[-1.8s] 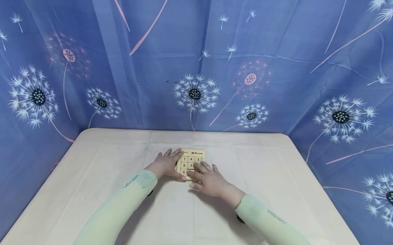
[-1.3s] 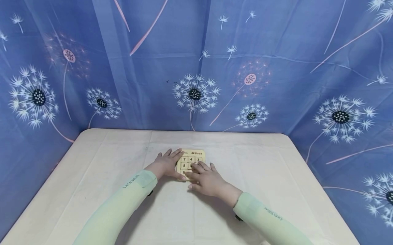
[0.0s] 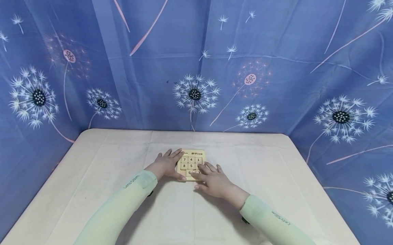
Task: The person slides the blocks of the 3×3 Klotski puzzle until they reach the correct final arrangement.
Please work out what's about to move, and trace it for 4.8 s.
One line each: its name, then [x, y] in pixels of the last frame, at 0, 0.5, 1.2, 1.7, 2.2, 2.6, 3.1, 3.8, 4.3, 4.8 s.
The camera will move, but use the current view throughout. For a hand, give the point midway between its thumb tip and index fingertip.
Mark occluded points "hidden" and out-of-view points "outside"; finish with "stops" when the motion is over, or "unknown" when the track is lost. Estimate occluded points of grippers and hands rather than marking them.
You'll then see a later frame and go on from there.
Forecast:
right hand: [194, 181] [197, 180] [197, 181] [197, 179] [191, 174] [188, 173] [188, 175] [188, 178] unknown

